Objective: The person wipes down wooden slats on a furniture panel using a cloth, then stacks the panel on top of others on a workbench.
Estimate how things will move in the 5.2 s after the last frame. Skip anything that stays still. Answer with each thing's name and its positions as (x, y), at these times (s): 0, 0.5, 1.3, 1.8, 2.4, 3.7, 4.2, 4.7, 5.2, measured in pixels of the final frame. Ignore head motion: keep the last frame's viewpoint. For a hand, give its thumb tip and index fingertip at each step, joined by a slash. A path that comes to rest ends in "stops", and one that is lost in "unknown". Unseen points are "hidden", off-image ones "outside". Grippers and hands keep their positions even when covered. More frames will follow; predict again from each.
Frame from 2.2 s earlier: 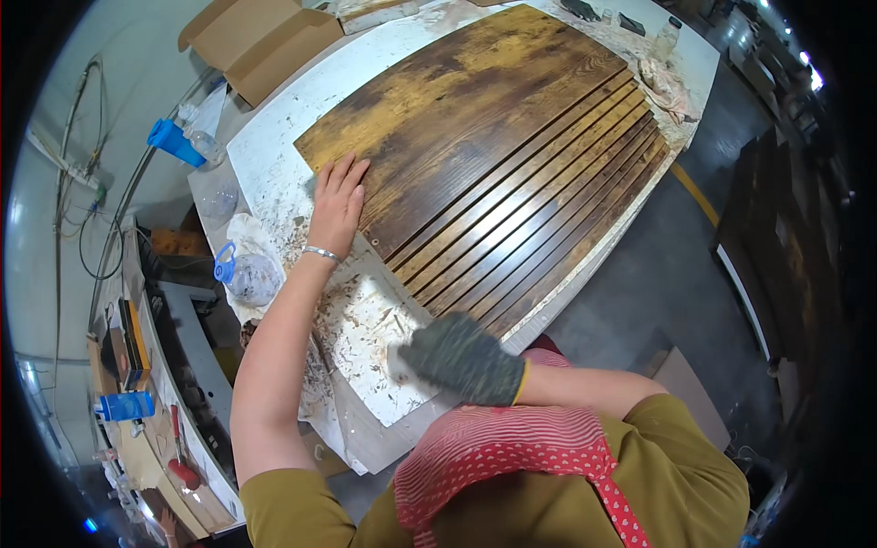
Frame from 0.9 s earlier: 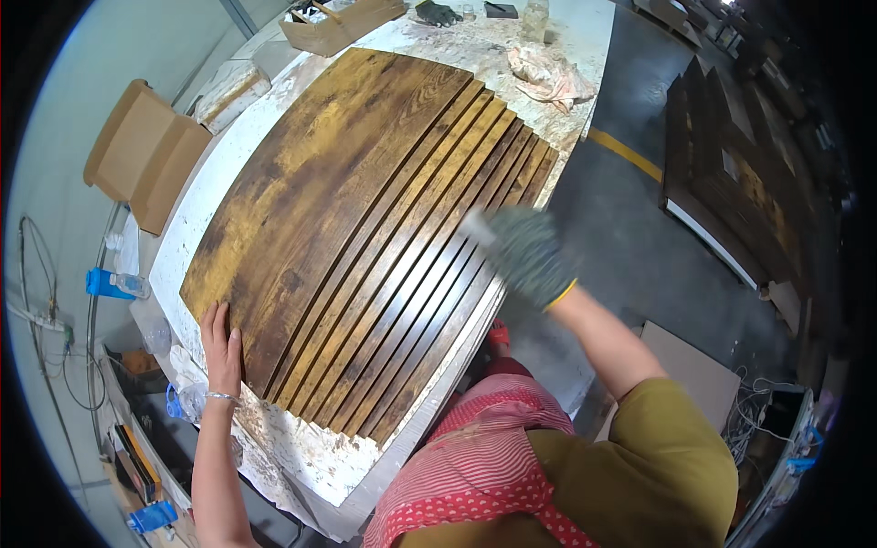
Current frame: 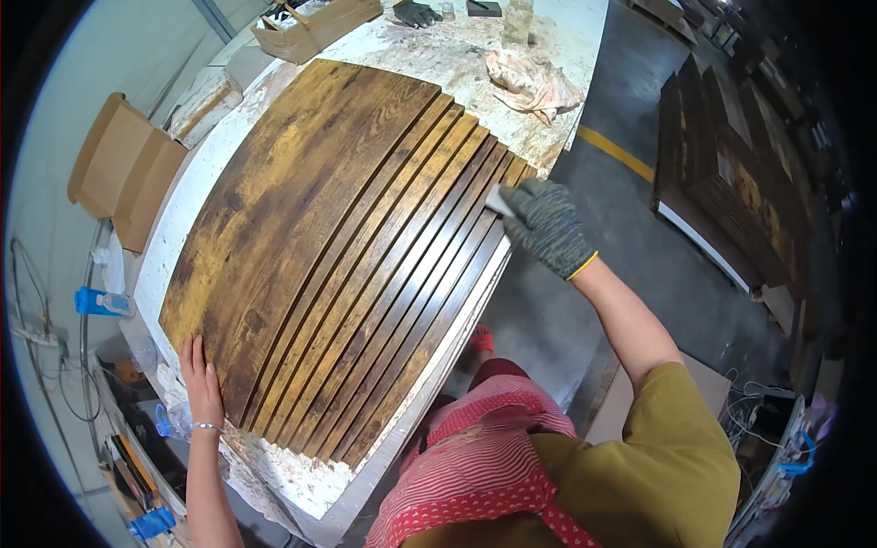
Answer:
small white sanding block: (499, 200) (479, 238) (465, 237) (423, 279) (352, 388) (346, 337) (280, 430) (272, 453) (330, 396)
left hand: (208, 364)/(198, 339) (208, 366)/(196, 340) (205, 373)/(195, 347) (213, 370)/(203, 346) (218, 364)/(208, 339) (213, 363)/(205, 339) (218, 357)/(207, 333) (223, 351)/(209, 327) (229, 352)/(213, 323)
right hand: (505, 229)/(497, 202) (498, 255)/(483, 233) (488, 237)/(478, 229) (456, 276)/(433, 261) (366, 391)/(352, 384) (373, 335)/(355, 324) (308, 422)/(285, 414) (299, 450)/(268, 443) (347, 410)/(340, 390)

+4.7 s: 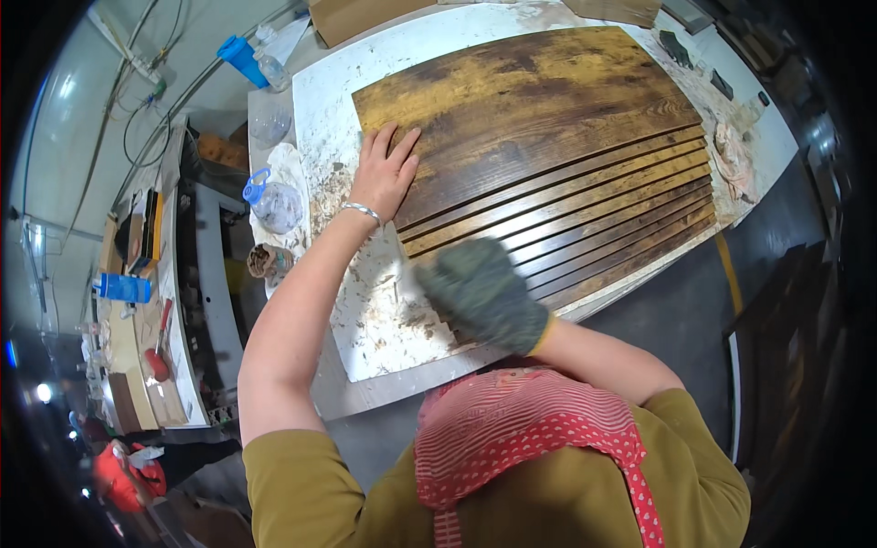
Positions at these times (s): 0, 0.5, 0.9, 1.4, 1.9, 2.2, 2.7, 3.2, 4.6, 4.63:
small white sanding block: (415, 278) (534, 258) (646, 269) (625, 269) (539, 308) (646, 254) (607, 265) (592, 266) (674, 234) (686, 232)
left hand: (413, 161)/(412, 133) (419, 166)/(419, 133) (416, 169)/(417, 136) (408, 170)/(410, 137) (402, 170)/(405, 139) (403, 170)/(405, 139) (400, 171)/(403, 140) (396, 172)/(399, 141) stops
right hand: (444, 293)/(428, 264) (544, 279)/(555, 258) (640, 289)/(655, 268) (619, 291)/(634, 272) (560, 321)/(557, 301) (643, 277)/(639, 257) (615, 284)/(614, 263) (616, 276)/(618, 256) (659, 257)/(666, 242) (680, 249)/(688, 233)

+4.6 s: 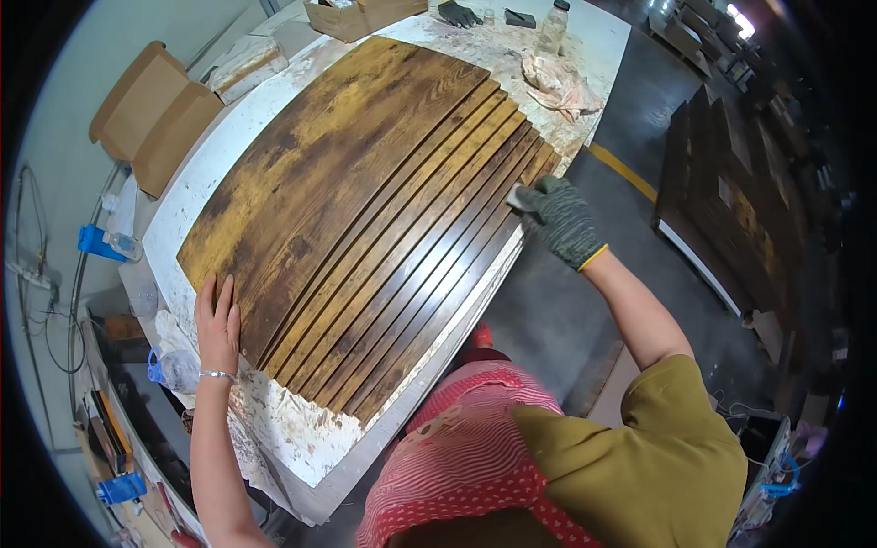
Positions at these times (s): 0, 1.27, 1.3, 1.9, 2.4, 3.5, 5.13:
small white sanding block: (519, 199) (511, 191) (523, 177) (422, 317) (301, 450) (256, 422) hidden
stained pinkish-white cloth: (559, 84) (559, 84) (559, 84) (559, 84) (559, 84) (551, 84) (302, 297)
left hand: (232, 309)/(227, 281) (218, 328)/(218, 292) (217, 329)/(218, 293) (230, 312)/(228, 284) (245, 296)/(243, 272) (234, 326)/(228, 297) (241, 280)/(229, 256)
right hand: (525, 216)/(526, 195) (524, 197)/(519, 184) (532, 188)/(528, 172) (442, 323)/(418, 315) (295, 438)/(301, 440) (562, 98)/(578, 76) (317, 290)/(305, 280)

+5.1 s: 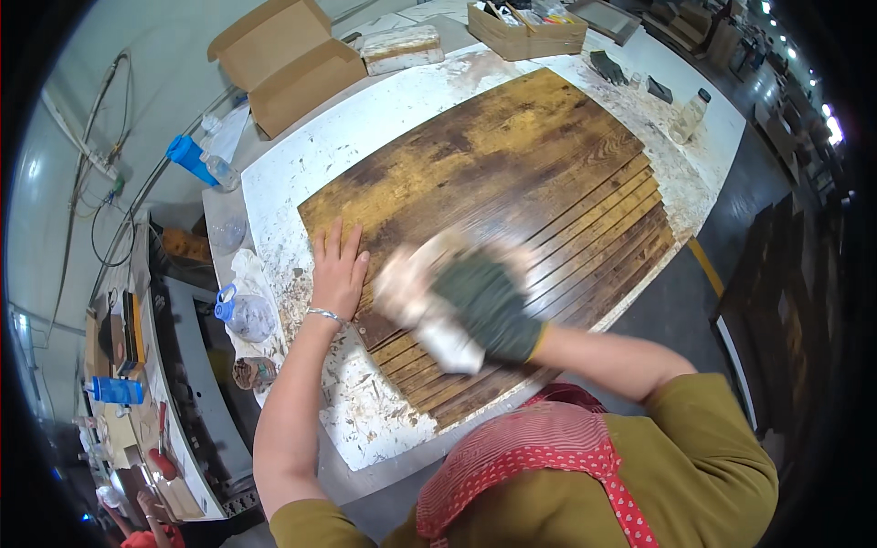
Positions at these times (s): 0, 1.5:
stained pinkish-white cloth: (436, 295) (641, 150)
right hand: (456, 294)/(447, 281) (652, 177)/(652, 162)

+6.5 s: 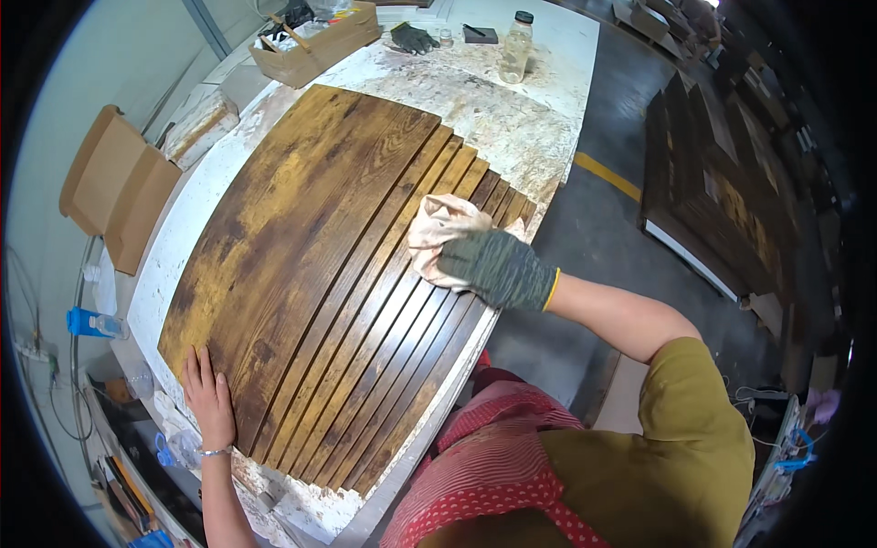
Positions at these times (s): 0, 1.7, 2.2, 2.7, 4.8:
stained pinkish-white cloth: (445, 238) (492, 203) (422, 300) (347, 392) (371, 496)
right hand: (498, 203)/(460, 217) (490, 232)/(478, 212) (429, 363)/(408, 344) (374, 420)/(348, 405) (395, 497)/(385, 490)

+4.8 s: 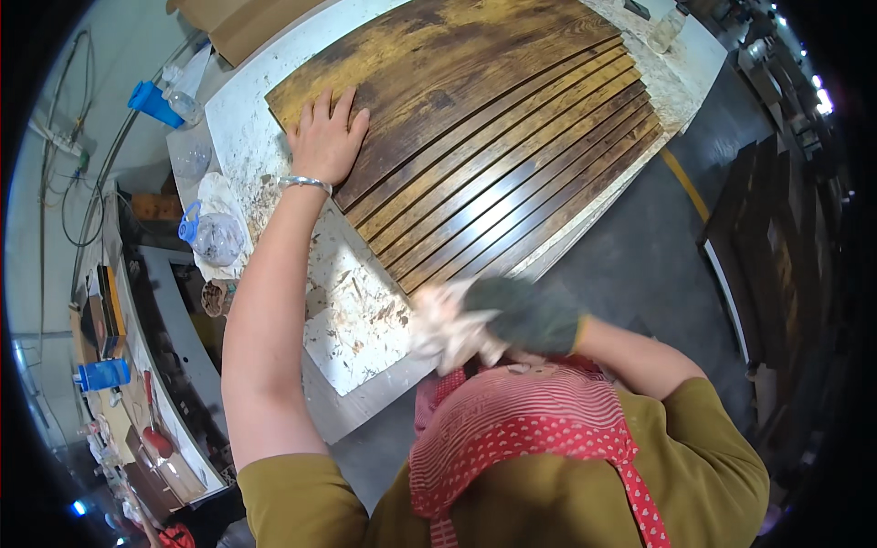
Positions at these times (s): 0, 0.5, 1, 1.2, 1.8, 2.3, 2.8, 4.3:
stained pinkish-white cloth: (449, 326) (453, 322) (503, 274) (488, 285) (525, 261) (558, 207) (603, 172) (644, 150)
right hand: (481, 333)/(468, 324) (481, 323)/(469, 312) (522, 297)/(513, 270) (507, 297)/(495, 283) (604, 260)/(538, 251) (618, 228)/(559, 214) (645, 212)/(604, 194) (626, 177)/(619, 161)

